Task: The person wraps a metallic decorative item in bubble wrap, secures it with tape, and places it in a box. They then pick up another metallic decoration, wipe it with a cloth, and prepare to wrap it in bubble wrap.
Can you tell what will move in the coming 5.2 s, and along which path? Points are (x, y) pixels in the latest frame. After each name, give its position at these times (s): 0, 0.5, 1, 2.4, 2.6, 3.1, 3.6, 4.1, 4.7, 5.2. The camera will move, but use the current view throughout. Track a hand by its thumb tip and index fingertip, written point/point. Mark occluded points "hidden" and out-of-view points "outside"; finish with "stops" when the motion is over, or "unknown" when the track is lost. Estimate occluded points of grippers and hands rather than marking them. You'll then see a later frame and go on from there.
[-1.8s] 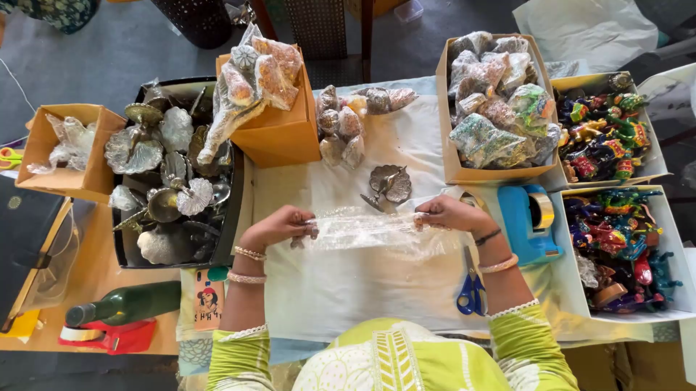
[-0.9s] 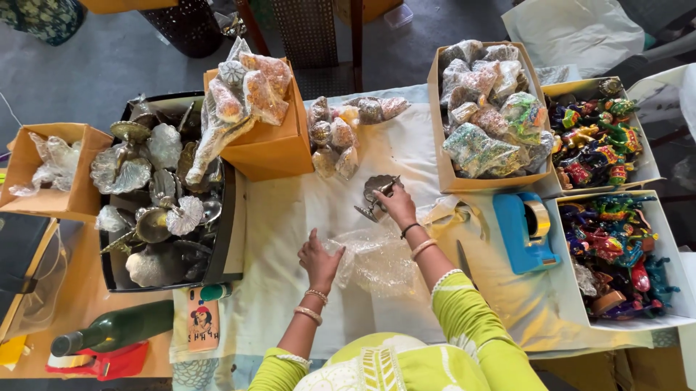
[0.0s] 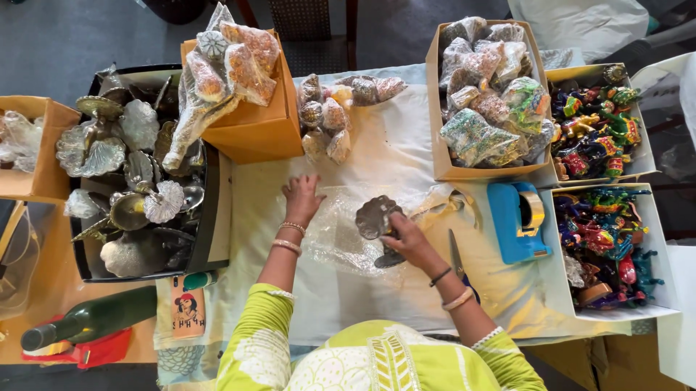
metallic leaf-shaped decorative dish: (378, 222) (363, 213) (370, 213) (361, 221) (358, 214) (352, 212) (354, 207) (352, 200) (348, 207) (357, 224)
clear bubble wrap sheet: (348, 230) (337, 220) (337, 229) (354, 221) (359, 216) (358, 217) (360, 216) (351, 219) (336, 226) (334, 222)
left hand: (325, 193)/(318, 177) (340, 260)/(341, 242) (353, 279)/(359, 259) (339, 213)/(340, 214) (335, 212)/(337, 210) (331, 210)/(331, 207) (340, 210)/(342, 203) (339, 252)/(328, 234) (321, 263)/(324, 257) (358, 219)/(360, 213)
right hand: (382, 238)/(388, 229) (360, 240)/(359, 225) (380, 217)/(392, 199) (390, 219)/(389, 206) (392, 223)/(399, 205) (417, 250)/(421, 233) (412, 250)/(424, 219) (375, 238)/(375, 231) (358, 229)/(343, 214) (350, 244)/(359, 222)

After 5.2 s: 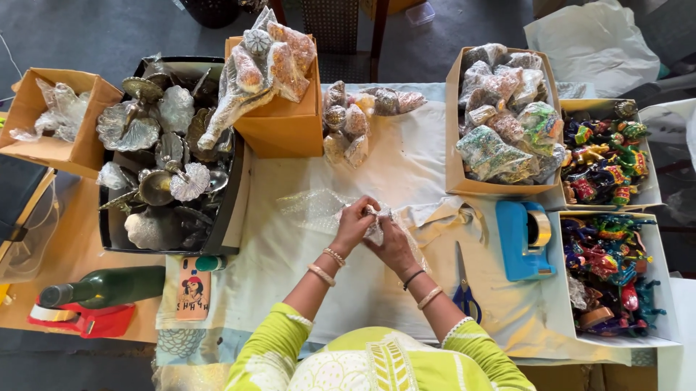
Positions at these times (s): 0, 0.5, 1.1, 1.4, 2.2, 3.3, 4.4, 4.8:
metallic leaf-shaped decorative dish: (372, 223) (364, 220) (362, 223) (362, 224) (361, 225) (360, 228) (349, 239) (358, 233)
clear bubble wrap sheet: (350, 217) (351, 220) (352, 221) (354, 223) (360, 225) (362, 229) (357, 238) (375, 238)
left hand: (374, 217)/(377, 211) (372, 248)/(376, 233) (374, 251)/(378, 228) (355, 249)/(346, 235) (311, 206)/(313, 205) (320, 207)/(316, 202) (315, 217)/(317, 217) (349, 236)/(349, 226)
right hand: (364, 240)/(374, 220) (376, 224)/(382, 214) (380, 224)/(379, 218) (380, 226)/(381, 223) (382, 227)/(383, 223) (365, 231)/(381, 227) (361, 248)/(339, 244) (359, 245)/(351, 235)

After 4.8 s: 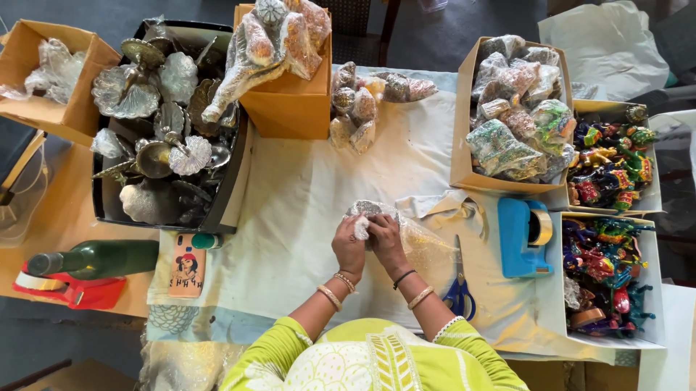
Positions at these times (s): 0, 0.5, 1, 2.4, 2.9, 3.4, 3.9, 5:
left hand: (361, 223)/(360, 213) (393, 249)/(374, 218) (340, 252)/(339, 230) (363, 260)/(365, 240) (338, 230)/(314, 202) (363, 217)/(360, 210) (376, 252)/(371, 232) (373, 252)/(374, 220)
right hand: (369, 232)/(362, 222) (385, 216)/(378, 209) (376, 216)/(374, 208) (359, 224)/(369, 216) (360, 224)/(367, 217) (365, 223)/(372, 212) (381, 221)/(379, 213) (379, 228)/(381, 215)

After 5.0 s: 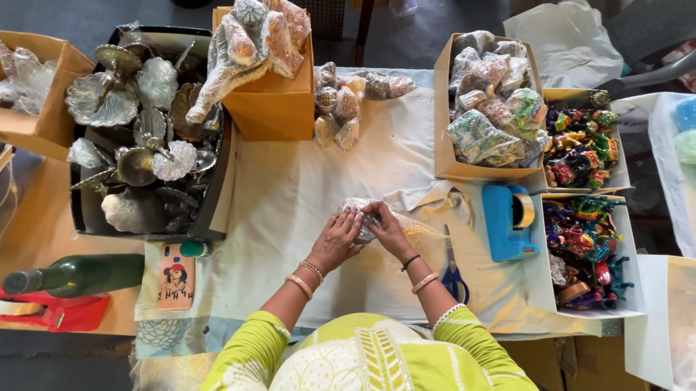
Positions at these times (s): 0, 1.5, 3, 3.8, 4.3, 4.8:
metallic leaf-shaped decorative dish: (360, 219) (371, 218) (379, 248) (377, 264) (383, 221) (381, 214)
clear bubble wrap sheet: (377, 223) (388, 223) (383, 254) (382, 270) (390, 225) (402, 219)
left hand: (362, 246)/(360, 215) (356, 233)/(368, 213) (364, 222)/(370, 216) (351, 237)/(369, 242) (357, 217)/(372, 202) (368, 212)/(369, 201)
right hand: (365, 223)/(367, 209) (372, 249)/(374, 229) (396, 244)/(394, 240) (398, 267)/(396, 259) (405, 222)/(406, 215) (385, 231)/(378, 222)

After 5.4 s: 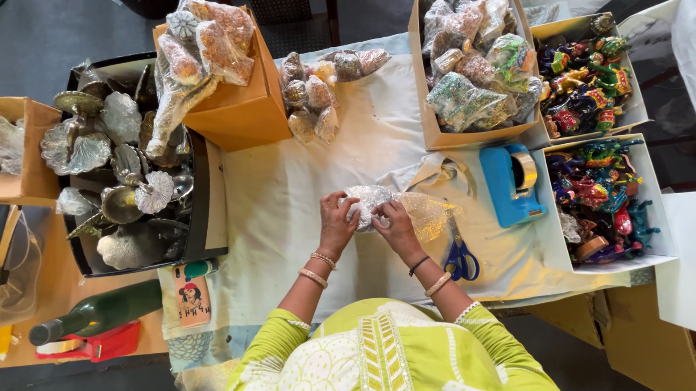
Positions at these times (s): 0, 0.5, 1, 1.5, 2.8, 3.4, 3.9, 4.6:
left hand: (359, 212)/(358, 200) (364, 221)/(362, 209) (364, 221)/(364, 210) (365, 221)/(365, 212) (366, 228)/(361, 212) (368, 227)/(363, 220) (367, 227)/(365, 223) (366, 226)/(362, 218)

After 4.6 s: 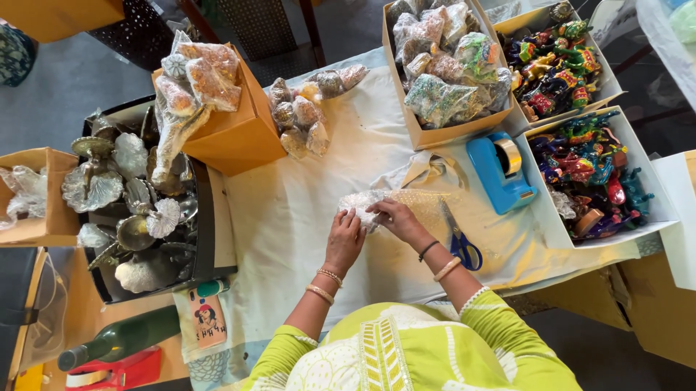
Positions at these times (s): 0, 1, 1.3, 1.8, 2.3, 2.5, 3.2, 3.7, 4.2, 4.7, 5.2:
left hand: (363, 228)/(359, 220) (367, 230)/(366, 221) (367, 231)/(367, 220) (366, 234)/(367, 217) (369, 240)/(375, 226) (373, 245)/(378, 231) (358, 229)/(366, 217) (346, 214)/(352, 203) (360, 230)/(362, 210) (360, 236)/(364, 213) (360, 237)/(363, 215)
right hand: (375, 218)/(369, 211) (378, 220)/(379, 215) (377, 220)/(379, 216) (380, 220)/(377, 215) (382, 236)/(381, 227) (383, 239)/(381, 231) (459, 205)/(464, 197) (513, 186)/(519, 188) (532, 184)/(532, 186) (528, 198)/(534, 200) (528, 201)/(529, 203)

